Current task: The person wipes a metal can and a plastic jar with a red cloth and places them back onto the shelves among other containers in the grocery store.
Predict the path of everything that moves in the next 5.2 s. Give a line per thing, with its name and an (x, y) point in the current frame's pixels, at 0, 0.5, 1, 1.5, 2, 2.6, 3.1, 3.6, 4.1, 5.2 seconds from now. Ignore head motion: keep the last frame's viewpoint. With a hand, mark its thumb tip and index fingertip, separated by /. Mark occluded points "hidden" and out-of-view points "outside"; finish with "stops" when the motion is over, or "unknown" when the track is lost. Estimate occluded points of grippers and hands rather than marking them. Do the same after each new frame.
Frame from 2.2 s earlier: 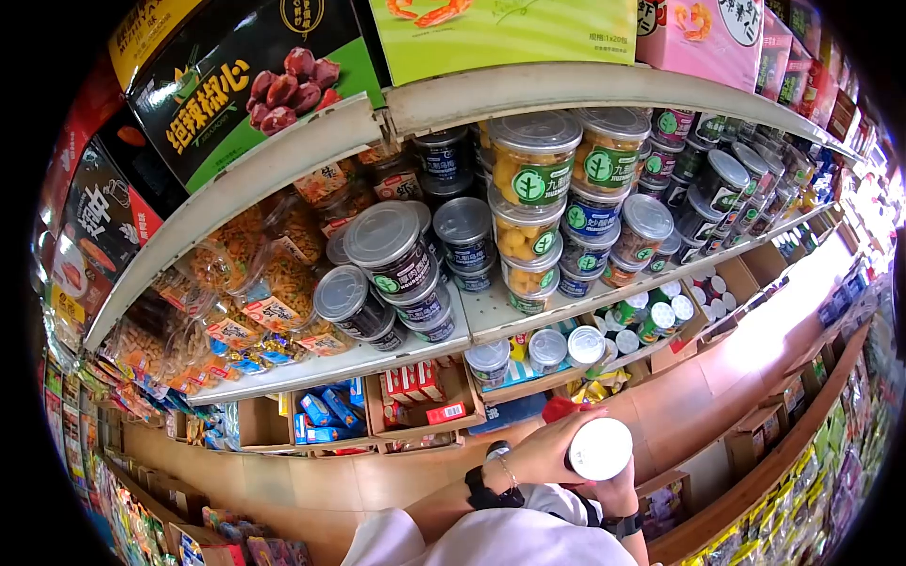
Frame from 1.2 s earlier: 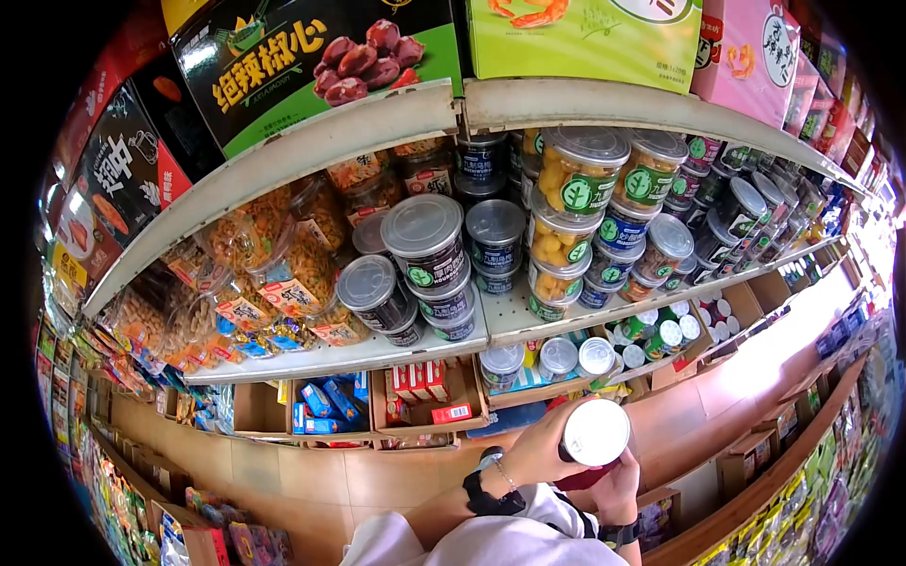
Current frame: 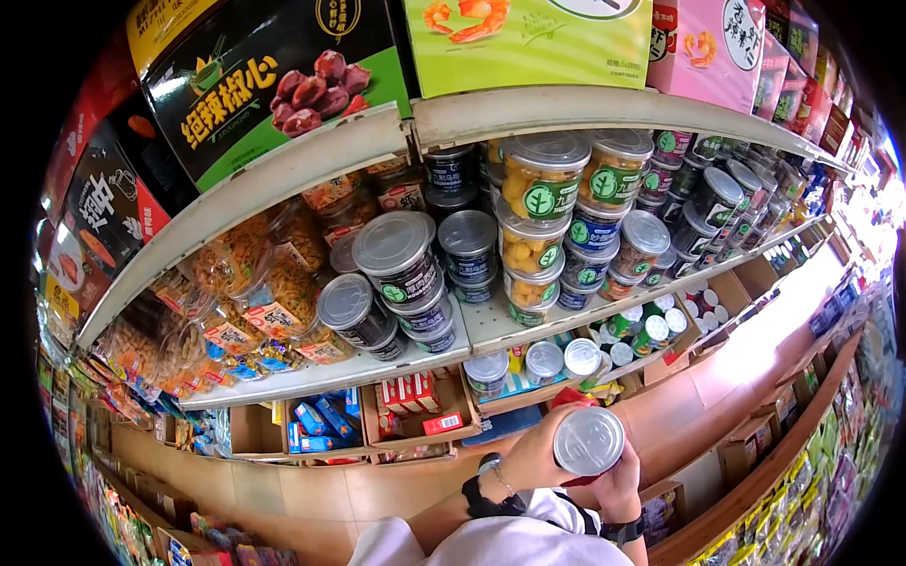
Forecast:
dark-labelled can with silver lid: (587, 443) (586, 428) (603, 447) (597, 411) (611, 440) (596, 411) (604, 430) (612, 414) (601, 438) (576, 411)
red cloth: (578, 478) (611, 442) (597, 410) (614, 448) (604, 404) (625, 439) (613, 400) (625, 451) (621, 418) (603, 457)
left hand: (591, 469)/(584, 406) (583, 455)/(573, 396) (602, 482)/(595, 417) (600, 439)/(575, 384) (610, 478)/(601, 411) (597, 448)/(569, 391) (602, 474)/(589, 404) (592, 454)/(589, 398) (596, 474)/(587, 405) (587, 449)/(564, 388)
right hand: (624, 430)/(603, 419) (628, 430)/(611, 416) (633, 432)/(608, 421) (640, 434)/(622, 415) (646, 429)/(616, 416) (651, 430)/(631, 410) (644, 427)/(620, 412) (658, 432)/(638, 409) (639, 436)/(620, 420) (640, 438)/(626, 428)

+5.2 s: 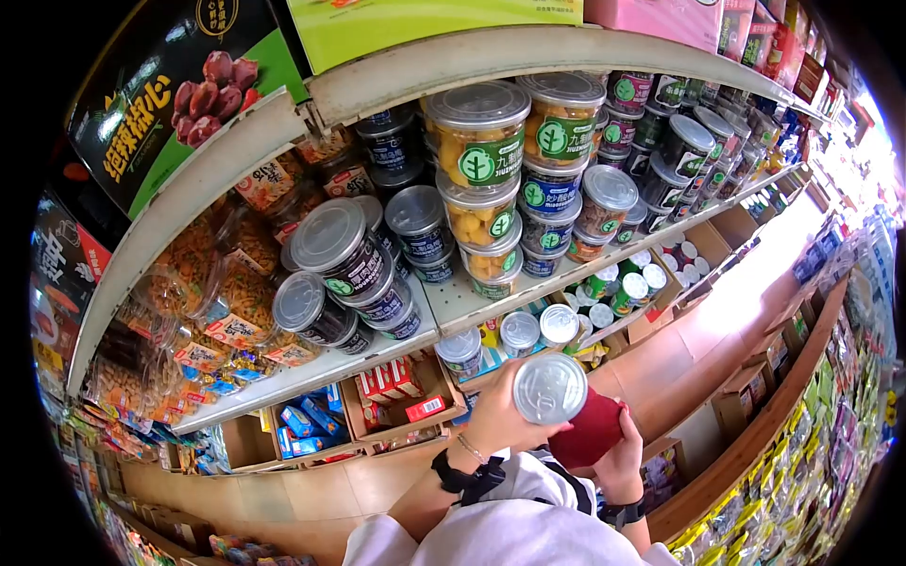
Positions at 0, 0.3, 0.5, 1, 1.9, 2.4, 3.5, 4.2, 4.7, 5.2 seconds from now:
dark-labelled can with silver lid: (549, 391) (523, 377) (520, 363) (520, 349) (512, 348) stops
red cloth: (589, 430) (606, 421) (599, 426) (610, 422) (594, 409) (578, 414) (595, 427) (601, 428) (597, 425) (612, 431)
left hand: (569, 427)/(537, 364) (535, 398)/(506, 362) (531, 383)/(504, 349) (534, 369)/(506, 341) (549, 391)/(532, 366) (569, 422)/(573, 383) (451, 275)/(429, 236) (442, 235)/(425, 210) (452, 247)/(425, 209) (527, 168)/(437, 129)
right hand: (627, 407)/(611, 398) (642, 413)/(628, 403) (642, 416)/(626, 406) (651, 411)/(633, 401) (626, 404)/(606, 390) (624, 402)/(604, 385) (645, 413)/(611, 397) (647, 418)/(618, 401) (643, 410)/(611, 394) (649, 426)/(628, 405)

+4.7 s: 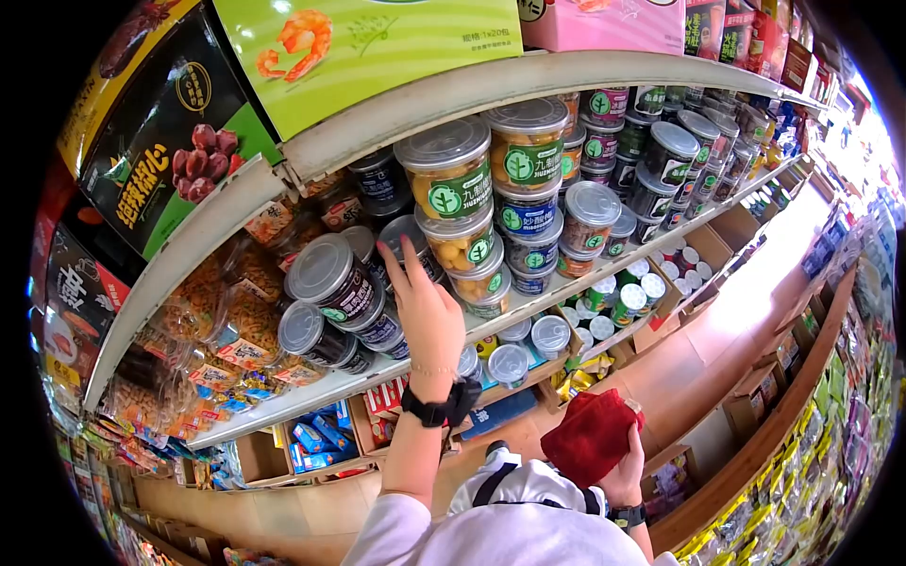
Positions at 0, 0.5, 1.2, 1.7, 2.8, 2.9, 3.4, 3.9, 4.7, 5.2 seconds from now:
red cloth: (590, 437) (605, 443) (610, 430) (605, 408) (590, 425) (588, 425) (613, 413) (587, 414) (590, 460) (582, 452)
green-labelled jar of yellow olives: (449, 170) (445, 171) (554, 393) (568, 434) (544, 418) (544, 420) (552, 424) (564, 448) (582, 420) (563, 405)
left hand: (435, 274)/(407, 240) (493, 198)/(411, 165) (564, 432)/(524, 369) (569, 462)/(561, 406) (560, 438)/(531, 396) (560, 441)/(534, 397) (556, 455)/(540, 404) (562, 475)/(562, 425) (577, 451)/(564, 388) (577, 432)/(546, 380)
right hand: (637, 422)/(605, 407) (642, 437)/(622, 417) (643, 423)/(617, 406) (613, 417)/(598, 404) (593, 435)/(585, 421) (584, 437)/(578, 411) (627, 399)/(609, 406) (599, 397)/(574, 399) (629, 412)/(597, 395) (618, 428)/(587, 409)

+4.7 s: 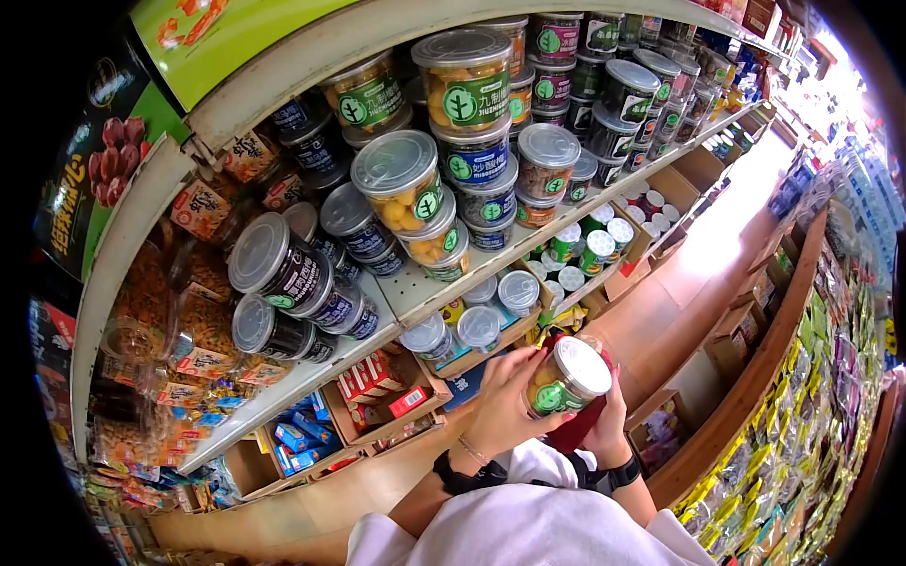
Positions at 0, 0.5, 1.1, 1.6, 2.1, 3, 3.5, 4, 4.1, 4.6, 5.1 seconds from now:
red cloth: (580, 420) (571, 413) (575, 428) (582, 425) (575, 452) (641, 409) (677, 398) (671, 397) (665, 389) (627, 353) (608, 362)
green-labelled jar of yellow olives: (566, 379) (543, 365) (566, 381) (561, 384) (590, 405) (638, 369) (604, 282) (581, 280) (576, 279) (557, 277) (557, 277)
left hand: (565, 413)/(542, 346) (563, 392)/(521, 339) (566, 408)/(540, 349) (576, 415)/(544, 351) (588, 441)/(587, 366) (641, 400)/(637, 336) (598, 302)/(600, 259) (556, 296)/(551, 253) (572, 299)/(561, 250) (542, 260)/(550, 227) (448, 196)/(369, 180)
right hand: (615, 364)/(577, 349) (606, 382)/(569, 365) (619, 377)/(578, 360) (613, 379)/(573, 366) (619, 377)/(583, 372) (675, 371)/(642, 360) (712, 382)/(687, 371) (708, 384)/(687, 368) (702, 374)/(680, 359) (659, 328)/(632, 322) (631, 336)/(611, 331)

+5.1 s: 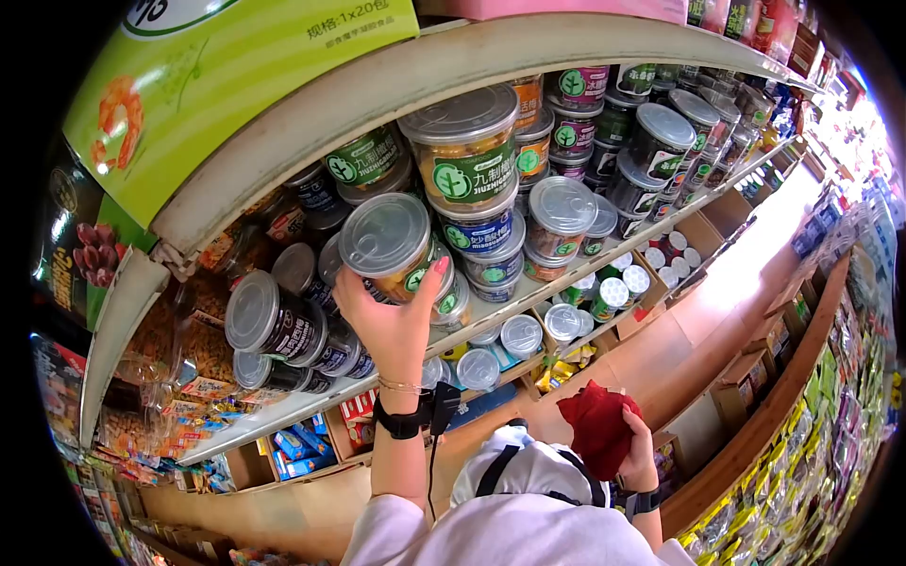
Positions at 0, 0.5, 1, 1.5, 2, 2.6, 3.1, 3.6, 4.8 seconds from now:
red cloth: (599, 427) (622, 414) (593, 422) (600, 417) (586, 427) (612, 418) (603, 449) (606, 458) (611, 457)
green-labelled jar of yellow olives: (391, 246) (541, 385) (557, 430) (569, 434) (557, 424) (586, 454) (584, 428) (591, 427) (595, 425)
left hand: (443, 269)/(361, 243) (555, 425)/(517, 357) (571, 455)/(551, 396) (575, 465)/(563, 405) (568, 446)/(549, 394) (585, 480)/(593, 422) (593, 457)/(573, 404) (575, 442)/(567, 402) (579, 446)/(569, 403)
right hand: (626, 406)/(607, 396) (649, 414)/(631, 395) (592, 440)/(580, 411) (603, 416)/(588, 425) (581, 438)/(577, 411) (626, 412)/(598, 404) (631, 428)/(598, 408) (645, 429)/(608, 408) (648, 426)/(611, 403)

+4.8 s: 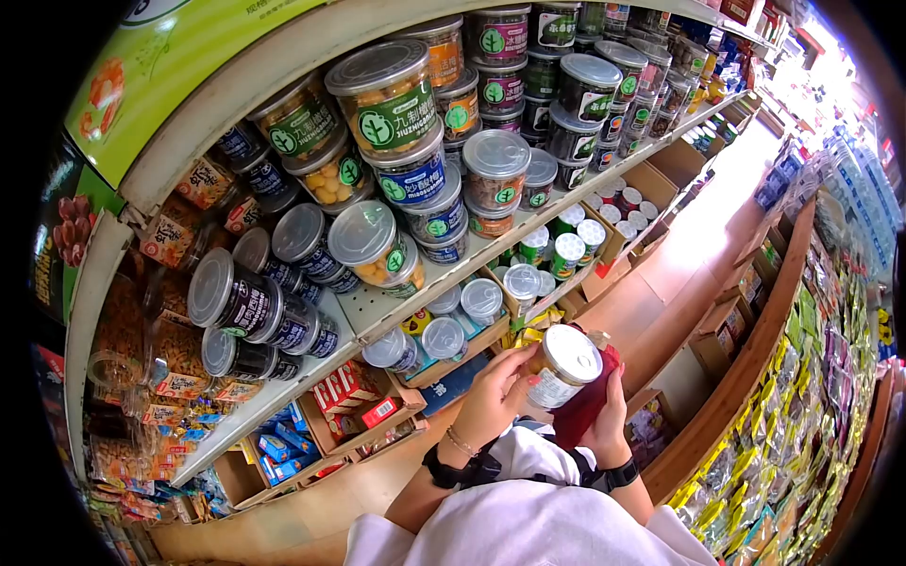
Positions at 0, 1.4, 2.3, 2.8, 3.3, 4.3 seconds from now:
red cloth: (587, 402) (588, 406) (596, 377) (603, 369) (644, 336) (641, 314)
green-labelled jar of yellow olives: (562, 366) (561, 380) (568, 375) (554, 319) (547, 268) (527, 263)
left hand: (549, 389)/(532, 348) (571, 412)/(540, 350) (564, 404)/(567, 333) (557, 348)/(539, 285) (554, 291)/(535, 237) (405, 264)/(343, 278)
right hand: (620, 364)/(578, 346) (614, 368)/(578, 349) (625, 352)/(591, 342) (647, 357)/(616, 339) (683, 321)/(654, 307) (656, 297)/(635, 290)

